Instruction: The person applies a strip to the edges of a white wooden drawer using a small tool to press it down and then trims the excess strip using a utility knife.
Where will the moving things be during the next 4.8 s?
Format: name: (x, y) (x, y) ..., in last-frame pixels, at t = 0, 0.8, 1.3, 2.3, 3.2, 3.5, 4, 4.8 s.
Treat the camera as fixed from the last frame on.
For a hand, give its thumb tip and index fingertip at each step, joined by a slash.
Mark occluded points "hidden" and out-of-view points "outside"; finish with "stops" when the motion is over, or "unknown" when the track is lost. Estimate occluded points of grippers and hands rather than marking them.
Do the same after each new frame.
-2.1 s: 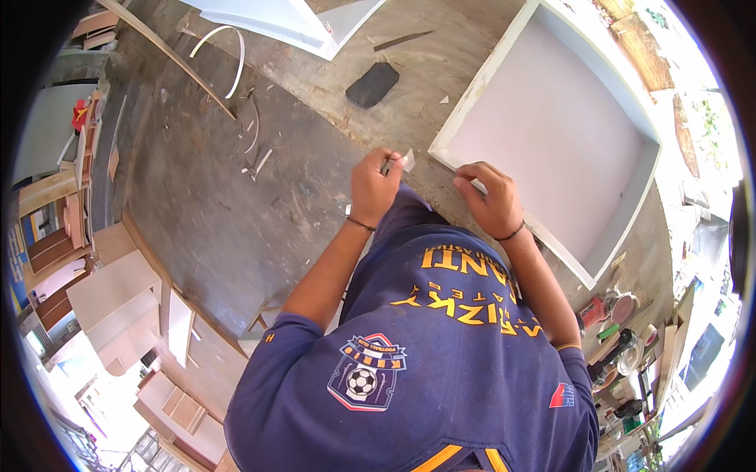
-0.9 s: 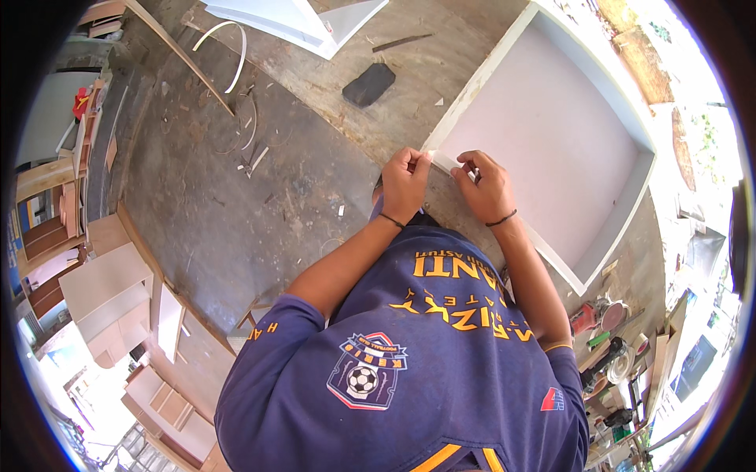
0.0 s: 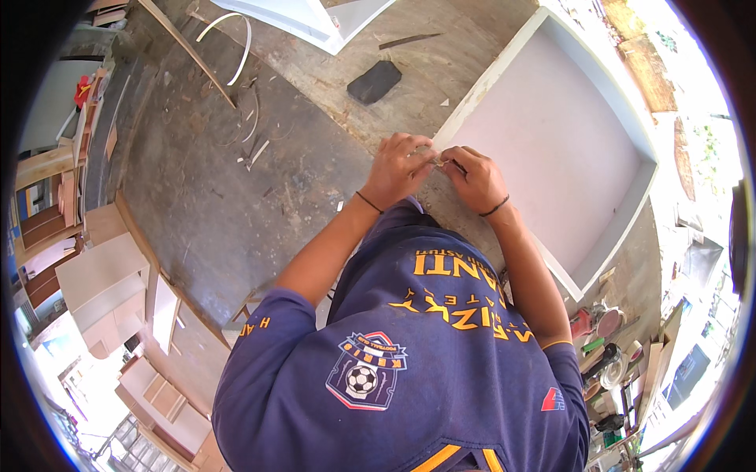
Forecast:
white edging strip offcut: (433, 159) hidden hidden (404, 161) stops
left hand: (428, 166)/(433, 155) (428, 161)/(434, 155) (432, 151)/(429, 150) (388, 169)/(394, 169) (405, 151)/(408, 136) (433, 148)/(432, 139) (424, 144)/(424, 138) (438, 151)/(429, 145)
right hand: (449, 166)/(446, 159) (447, 166)/(444, 160) (443, 164)/(443, 157) (440, 152)/(449, 152) (434, 152)/(448, 148) (458, 170)/(467, 167) (462, 173)/(471, 170) (463, 176)/(470, 171)

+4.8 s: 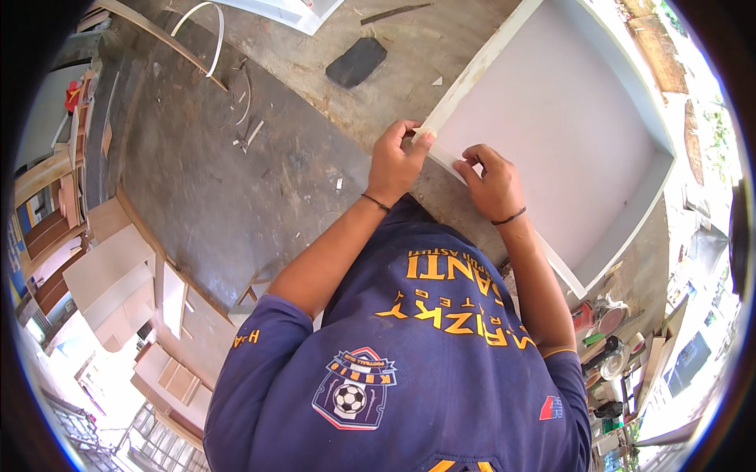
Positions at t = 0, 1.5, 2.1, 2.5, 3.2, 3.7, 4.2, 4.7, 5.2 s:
white wooden drawer: (553, 130) (561, 126) (550, 95) (557, 76) (548, 65) (567, 88) (584, 129) (577, 134) (577, 134)
dark flat metal knife blade: hidden hidden (476, 136) (475, 89) (452, 125) (454, 118) hidden hidden hidden
left hand: (431, 137)/(422, 129) (426, 159)/(437, 137) (493, 148)/(489, 122) (493, 99)/(476, 74) (477, 138)/(462, 113) (476, 141)/(467, 101) (475, 131)/(475, 73) (443, 153)/(479, 127) (447, 152)/(477, 129)
right hand: (460, 164)/(468, 158) (600, 257)/(608, 264) (565, 226)/(589, 223) (549, 204)/(578, 196) (569, 177)/(570, 156) (551, 196)/(554, 183) (526, 213)/(535, 198) (456, 163)/(466, 158) (449, 168)/(466, 163)

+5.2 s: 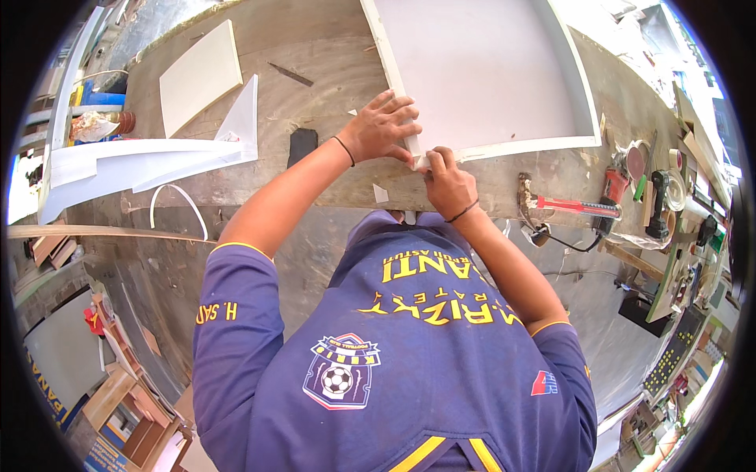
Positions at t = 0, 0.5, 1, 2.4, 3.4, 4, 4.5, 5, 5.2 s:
dark flat metal knife blade: hidden hidden hidden hidden (417, 198) (386, 181) (407, 165) stops
left hand: (411, 162)/(416, 129) (413, 166)/(420, 139) (413, 166)/(423, 140) (414, 159)/(417, 151) (421, 215)/(408, 190) (389, 198)/(383, 198) (400, 181)/(394, 175) stops
right hand: (422, 171)/(430, 158) (421, 173)/(432, 160) (426, 170)/(432, 155) (436, 174)/(453, 149) (422, 176)/(412, 170) (431, 169)/(417, 152) (442, 156)/(429, 144) (427, 147)/(421, 141) (427, 147)/(421, 142)

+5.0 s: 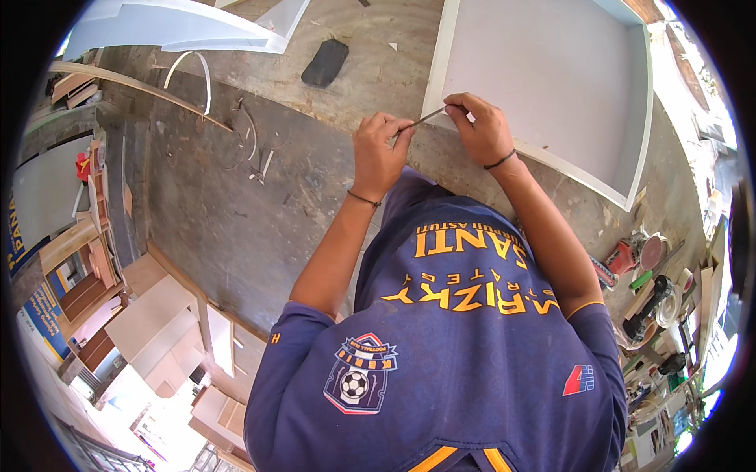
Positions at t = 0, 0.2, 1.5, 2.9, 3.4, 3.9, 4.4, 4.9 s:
red-handled claw hammer: (600, 270) (600, 270) (600, 270) (512, 172) (450, 148) (454, 139) stops
right hand: (451, 109)/(448, 101) (451, 108)/(448, 102) (451, 109)/(447, 103) (516, 186)/(517, 163) (473, 157)/(478, 137) (477, 150)/(480, 129) (471, 152)/(478, 133) (469, 152)/(475, 133)

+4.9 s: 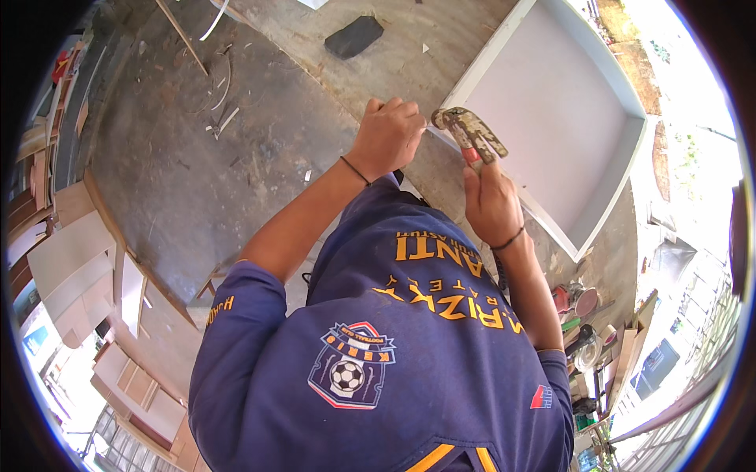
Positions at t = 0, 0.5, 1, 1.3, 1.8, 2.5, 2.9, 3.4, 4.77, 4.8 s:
dark flat metal knife blade: (430, 126) (426, 129) (378, 119) (406, 134) (480, 204) (489, 201) (491, 201) (490, 198) (470, 142) (467, 139)
red-handled claw hammer: (472, 157) (486, 170) (509, 248) (516, 251) (493, 245) stops
left hand: (419, 130)/(416, 131) (414, 132)/(413, 132) (397, 125)/(391, 128) (423, 145)/(417, 146) (467, 210)/(466, 201) (423, 135)/(431, 124) (432, 133)/(432, 128) (413, 129)/(413, 135) (418, 127)/(427, 121) (418, 126)/(428, 121)
right hand: (465, 170)/(475, 155) (477, 187)/(485, 159) (505, 255)/(511, 237) (512, 259)/(518, 242) (491, 207)/(492, 194) (512, 188)/(504, 181) (514, 190)/(506, 182) (512, 183)/(502, 175) (454, 138)/(454, 121) (451, 136)/(451, 120)

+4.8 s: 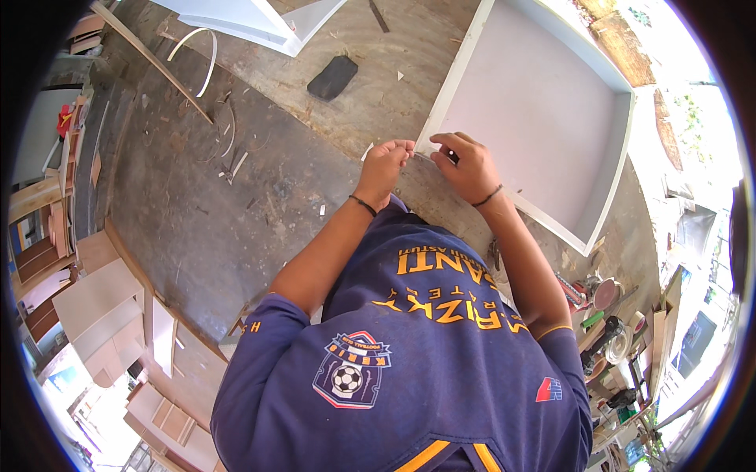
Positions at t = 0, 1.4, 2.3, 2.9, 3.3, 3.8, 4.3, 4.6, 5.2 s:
dark flat metal knife blade: (452, 156) (430, 143) (435, 153) (444, 150) (444, 150) (441, 151) (445, 149) (448, 146) (443, 137)
small white triangular strip offcut: hidden (419, 150) (418, 151) (425, 147) (421, 145) (417, 144) (413, 142) (411, 142) (363, 140)
left hand: (407, 152)/(415, 145) (417, 146)/(417, 153) (419, 150)/(420, 147) (427, 148)/(422, 147) (422, 151)/(419, 147) (419, 149)/(416, 147) (412, 145)/(410, 149) (412, 145)/(408, 151) (382, 151)/(380, 143)
right hand: (437, 156)/(434, 140) (425, 146)/(422, 139) (424, 150)/(426, 148) (430, 146)/(432, 144) (431, 146)/(430, 144) (429, 146)/(428, 144) (431, 146)/(430, 143) (436, 145)/(434, 141) (422, 145)/(441, 140)

